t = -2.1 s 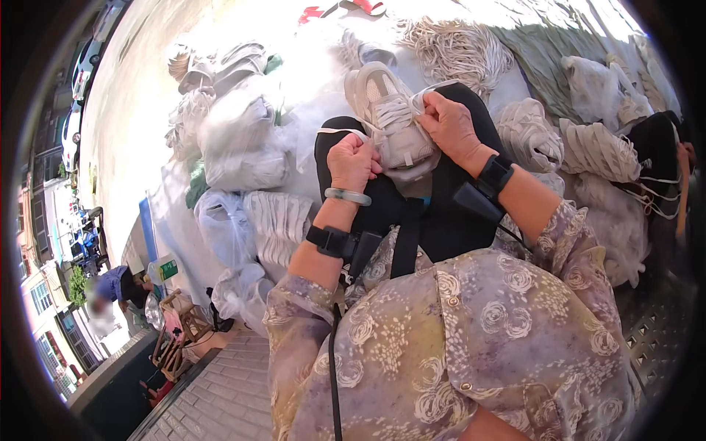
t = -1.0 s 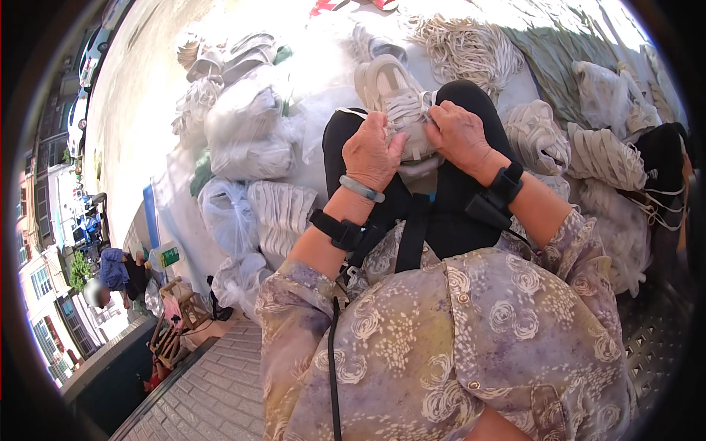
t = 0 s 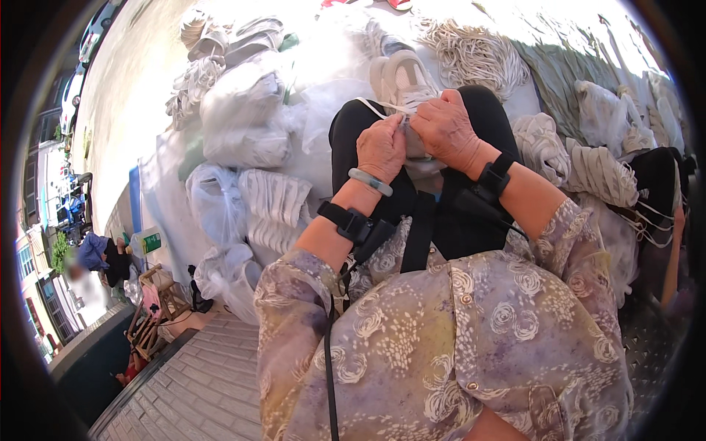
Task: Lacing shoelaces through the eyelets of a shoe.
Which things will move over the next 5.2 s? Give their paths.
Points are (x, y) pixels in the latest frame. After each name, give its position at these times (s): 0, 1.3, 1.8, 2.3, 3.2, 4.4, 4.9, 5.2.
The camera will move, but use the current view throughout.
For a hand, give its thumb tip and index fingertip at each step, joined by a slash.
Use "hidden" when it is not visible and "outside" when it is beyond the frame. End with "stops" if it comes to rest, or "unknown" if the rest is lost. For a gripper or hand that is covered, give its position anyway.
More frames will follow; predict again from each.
white and beige sneaker upper: (408, 97) (414, 108) (415, 108) (415, 109) (414, 111) (410, 93) (407, 112) (414, 111)
flat white shoelace: (410, 103) (420, 111) (421, 113) (420, 112) (419, 113) (434, 107) (404, 117) (417, 114)
left hand: (399, 129)/(401, 118) (398, 119)/(403, 125) (410, 125)/(412, 125) (400, 120)/(399, 124) (389, 133)/(379, 134) (429, 118)/(426, 112) (263, 217)/(261, 217) (317, 184)/(309, 173)
right hand: (422, 127)/(423, 130) (459, 141)/(455, 127) (456, 135)/(454, 131) (456, 135)/(457, 131) (469, 133)/(473, 134) (443, 125)/(441, 119) (449, 136)/(442, 118) (452, 133)/(449, 116)

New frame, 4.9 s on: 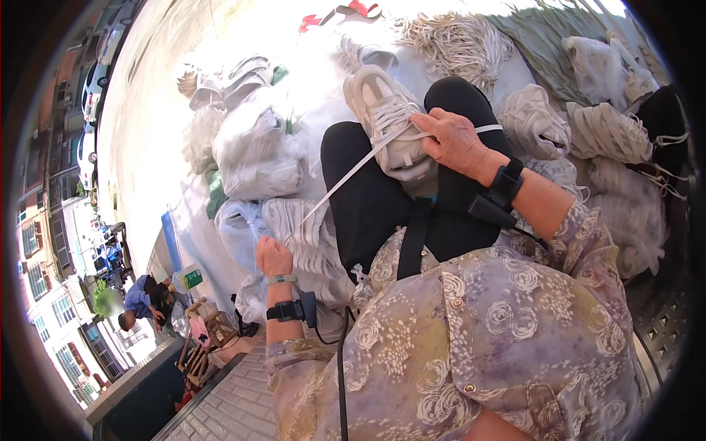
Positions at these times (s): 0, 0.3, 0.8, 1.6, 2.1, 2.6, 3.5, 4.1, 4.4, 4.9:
flat white shoelace: (392, 126) (398, 121) (405, 119) (400, 124) (400, 124) (402, 122) stops
left hand: (285, 238)/(284, 238) (325, 202)/(317, 194) (392, 152)/(389, 149) (358, 183)/(357, 184) (320, 227)/(322, 228) (237, 206)/(236, 211) (380, 158)/(384, 169) (375, 154)/(373, 150) (366, 134)/(363, 142) (376, 133)/(369, 137)
right hand: (433, 136)/(423, 120) (434, 132)/(430, 116) (480, 118)/(467, 102) (594, 122)/(587, 113) (618, 113)/(614, 106) (592, 46)/(598, 60) (428, 117)/(430, 127) (426, 124)/(433, 125) (432, 118)/(439, 120) (430, 122)/(440, 124)

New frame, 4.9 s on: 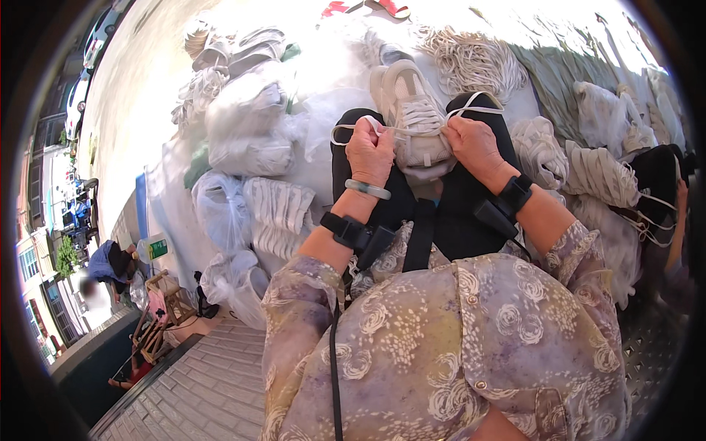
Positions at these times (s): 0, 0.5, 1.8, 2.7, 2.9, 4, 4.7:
white and beige sneaker upper: (417, 117) (417, 114) (410, 91) (411, 114) (411, 114) (405, 98) (409, 107)
flat white shoelace: (420, 120) (421, 118) (461, 108) (412, 119) (417, 118) (429, 109) (416, 112)
left hand: (390, 128)/(382, 130) (387, 128)/(383, 127) (413, 133)/(402, 118) (366, 120)/(373, 122) (368, 133)/(361, 127) (431, 131)/(429, 124) (407, 144)/(407, 139)
right hand: (445, 129)/(453, 132) (435, 144)/(435, 151) (420, 132)/(416, 131) (536, 170)/(538, 174) (526, 174)/(532, 174) (442, 135)/(444, 131) (440, 137)/(441, 125)

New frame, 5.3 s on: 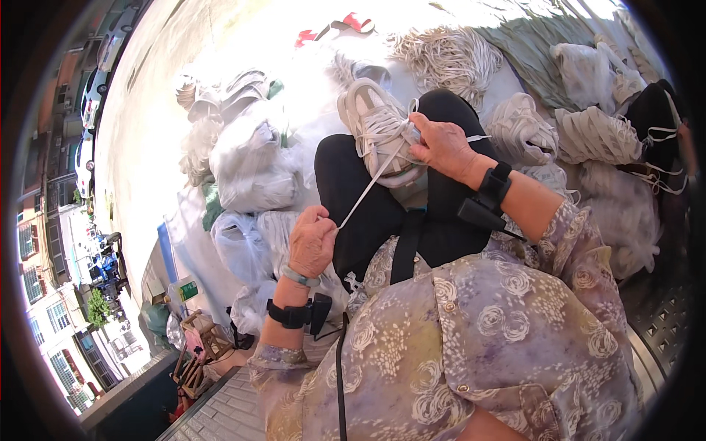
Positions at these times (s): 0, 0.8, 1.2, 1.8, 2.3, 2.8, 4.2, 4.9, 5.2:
left hand: (334, 232)/(333, 231) (324, 269)/(322, 270) (347, 206)/(345, 193) (382, 210)/(382, 202) (380, 208)/(380, 206) (377, 213)/(374, 213) (340, 251)/(339, 246) (354, 139)/(355, 130) (343, 141)/(345, 133)
right hand: (416, 148)/(416, 124) (414, 113)/(414, 110) (415, 115)/(414, 124) (414, 131)/(418, 136) (423, 148)/(424, 144) (402, 113)/(397, 109) (406, 130)/(405, 130) (409, 138)/(408, 133) (412, 141)/(409, 132)

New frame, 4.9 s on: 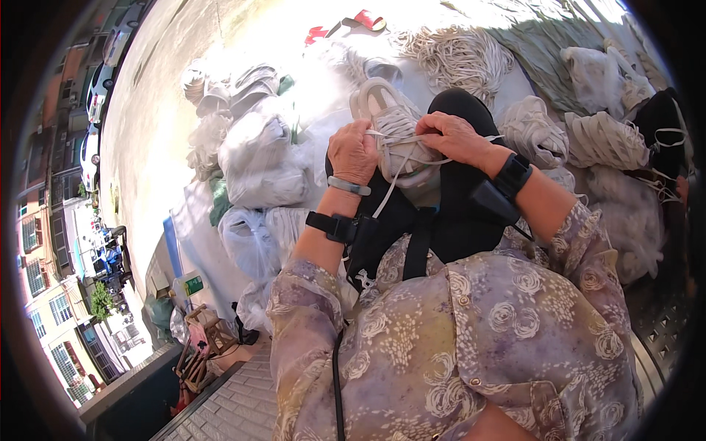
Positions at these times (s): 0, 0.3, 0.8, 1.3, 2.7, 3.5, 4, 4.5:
left hand: (368, 138)/(369, 129) (358, 140)/(360, 132) (366, 146)/(369, 147) (384, 151)/(373, 145) (361, 206)/(356, 217) (417, 160)/(414, 139) (422, 163)/(419, 138) (423, 164)/(420, 136)
right hand: (423, 139)/(422, 134) (426, 141)/(423, 133) (475, 160)/(475, 159) (507, 149)/(511, 151) (489, 174)/(493, 177) (430, 133)/(431, 134) (429, 132)/(432, 137) (436, 134)/(437, 139)

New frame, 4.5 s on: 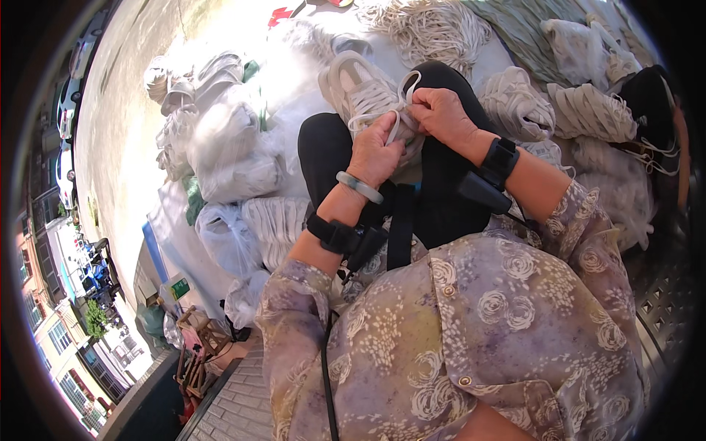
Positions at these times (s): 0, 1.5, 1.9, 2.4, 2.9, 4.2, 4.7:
left hand: (401, 141)/(395, 111) (376, 149)/(377, 161) (351, 126)/(354, 138) (348, 125)/(352, 137) (348, 124)/(351, 135) (320, 145)/(316, 146) (394, 127)/(392, 119)
right hand: (412, 109)/(414, 114) (383, 160)/(394, 171) (386, 144)/(389, 154) (381, 138)/(380, 149) (379, 139)/(378, 145) (455, 147)/(467, 146) (405, 127)/(415, 121)

